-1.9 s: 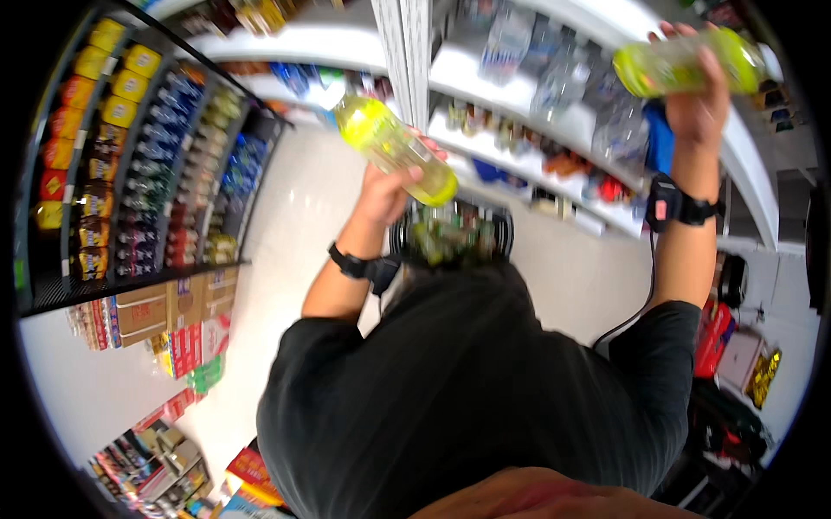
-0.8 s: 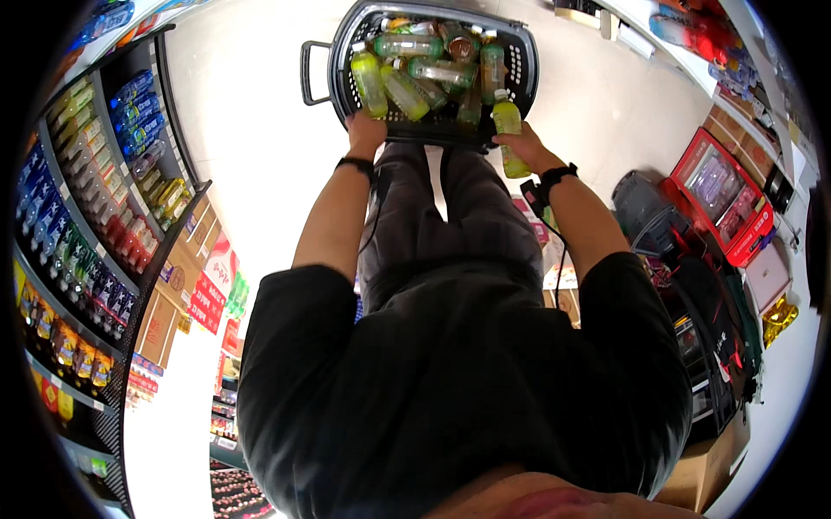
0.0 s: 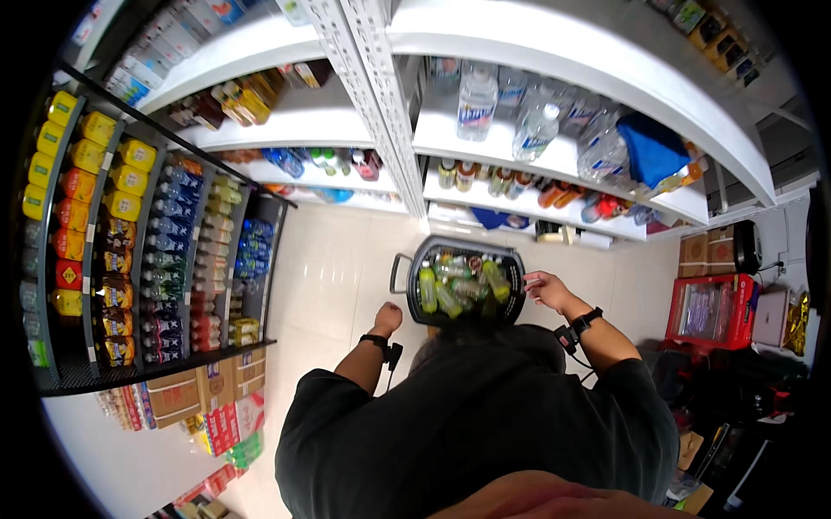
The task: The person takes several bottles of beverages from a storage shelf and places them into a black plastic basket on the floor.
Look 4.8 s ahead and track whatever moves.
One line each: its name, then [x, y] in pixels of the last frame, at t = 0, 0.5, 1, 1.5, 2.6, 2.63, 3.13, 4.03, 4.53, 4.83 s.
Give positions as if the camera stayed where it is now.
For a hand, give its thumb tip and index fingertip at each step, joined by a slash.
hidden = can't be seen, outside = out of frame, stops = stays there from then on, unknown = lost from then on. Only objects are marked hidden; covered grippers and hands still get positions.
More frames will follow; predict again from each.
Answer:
yellow-green drink bottle: hidden outside outside outside [451, 277] [451, 275] [453, 257] stops
yellow-green drink bottle: hidden outside outside outside [537, 301] [535, 300] [506, 274] stops
left hand: [399, 311]/[398, 310] [492, 93]/[473, 57] outside outside [462, 276]/[461, 281] [462, 273]/[458, 278] [438, 327]/[431, 325] [498, 163]/[510, 144] outside outside
right hand: [531, 293]/[523, 280] [555, 145]/[537, 123] outside outside [538, 312]/[537, 306] [536, 312]/[536, 306] [513, 304]/[514, 289] [559, 167]/[542, 151] outside outside

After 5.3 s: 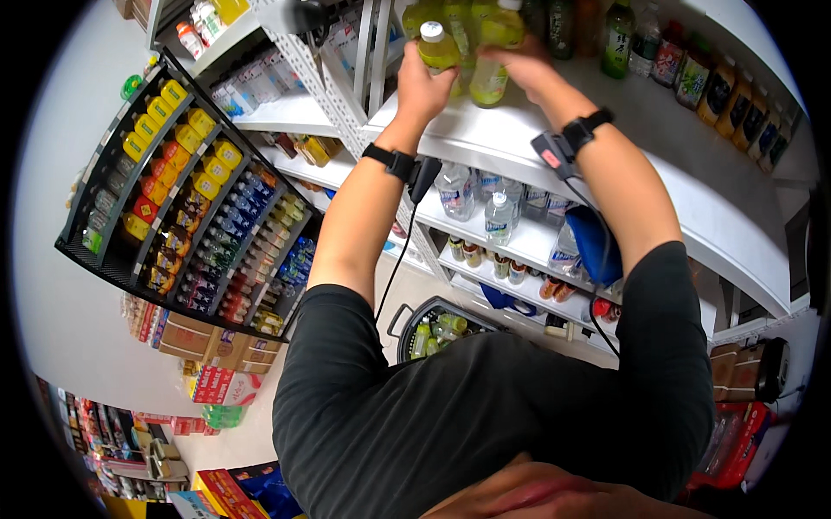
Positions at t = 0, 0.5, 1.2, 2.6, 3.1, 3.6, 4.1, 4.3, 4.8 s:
yellow-green drink bottle: [439, 58] [345, 281] [432, 372] [442, 359] stops
yellow-green drink bottle: [496, 52] [513, 256] [493, 424] [450, 338] stops
yellow-green drink bottle: hidden hidden hidden hidden [393, 51] [420, 38] [422, 46] [425, 75] [362, 307]
yellow-green drink bottle: hidden hidden hidden hidden [437, 47] [487, 26] [484, 28] [481, 44] [443, 307]
left hand: [455, 69]/[425, 41] [334, 271]/[341, 260] [440, 367]/[439, 377] [389, 321]/[391, 323] [405, 111]/[398, 91] [436, 32]/[412, 25] [440, 49]/[417, 32] [442, 85]/[426, 56] [359, 299]/[374, 301]
right hand: [479, 52]/[484, 36] [522, 228]/[527, 211] [497, 427]/[500, 431] [473, 345]/[475, 329] [450, 140]/[451, 122] [473, 30]/[497, 1] [470, 45]/[493, 21] [466, 59]/[487, 31] [450, 327]/[454, 301]

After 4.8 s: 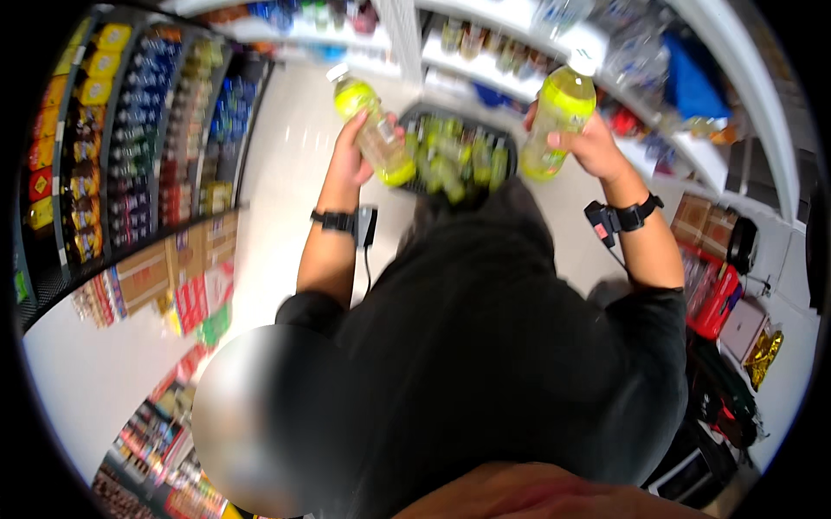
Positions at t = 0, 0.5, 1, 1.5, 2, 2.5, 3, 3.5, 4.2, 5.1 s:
yellow-green drink bottle: [373, 127] [413, 191] [420, 170] stops
yellow-green drink bottle: [558, 114] [521, 207] [494, 164] stops
yellow-green drink bottle: hidden hidden hidden hidden hidden hidden hidden hidden outside [448, 181]
yellow-green drink bottle: hidden hidden hidden hidden hidden hidden hidden hidden [718, 63] [548, 243]
left hand: [363, 117]/[382, 114] [419, 182]/[417, 188] [408, 200]/[405, 195] [395, 203]/[397, 202] outside unknown
right hand: [550, 141]/[538, 103] [510, 208]/[512, 207] [488, 176]/[492, 170] [520, 135]/[514, 123] unknown

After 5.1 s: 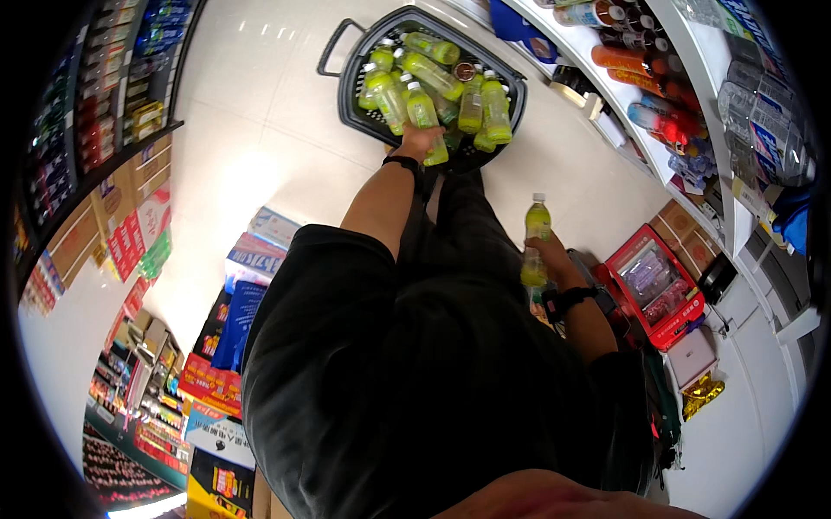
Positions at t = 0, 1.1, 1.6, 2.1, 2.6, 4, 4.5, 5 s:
yellow-green drink bottle: [426, 125] [451, 134] stops
yellow-green drink bottle: [536, 241] [444, 86] stops
yellow-green drink bottle: hidden hidden hidden hidden hidden [373, 168] [381, 109] [371, 101]
yellow-green drink bottle: hidden hidden hidden hidden hidden [561, 217] [529, 203] [488, 113]
left hand: [440, 127]/[425, 126] [361, 154]/[360, 147] unknown
right hand: [527, 242]/[528, 232] [508, 163]/[509, 128] unknown

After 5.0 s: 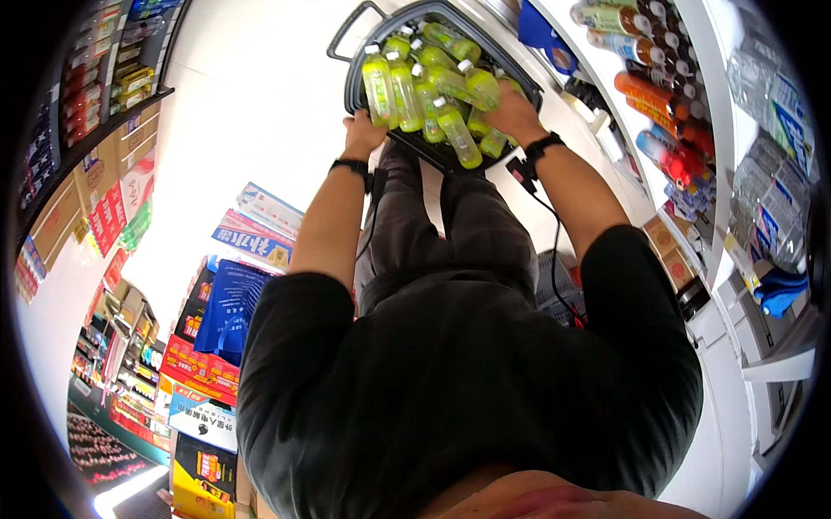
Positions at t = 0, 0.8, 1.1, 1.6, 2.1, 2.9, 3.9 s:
yellow-green drink bottle: [500, 119] [507, 143] stops
yellow-green drink bottle: hidden hidden hidden hidden hidden [389, 56] [428, 120]
left hand: [385, 125]/[363, 112] [323, 94]/[324, 92] unknown
right hand: [486, 113]/[498, 85] [528, 162]/[524, 145] [732, 283]/[745, 269] [741, 340]/[743, 336] [734, 337]/[736, 330] [704, 378]/[709, 377] [592, 288]/[592, 282]

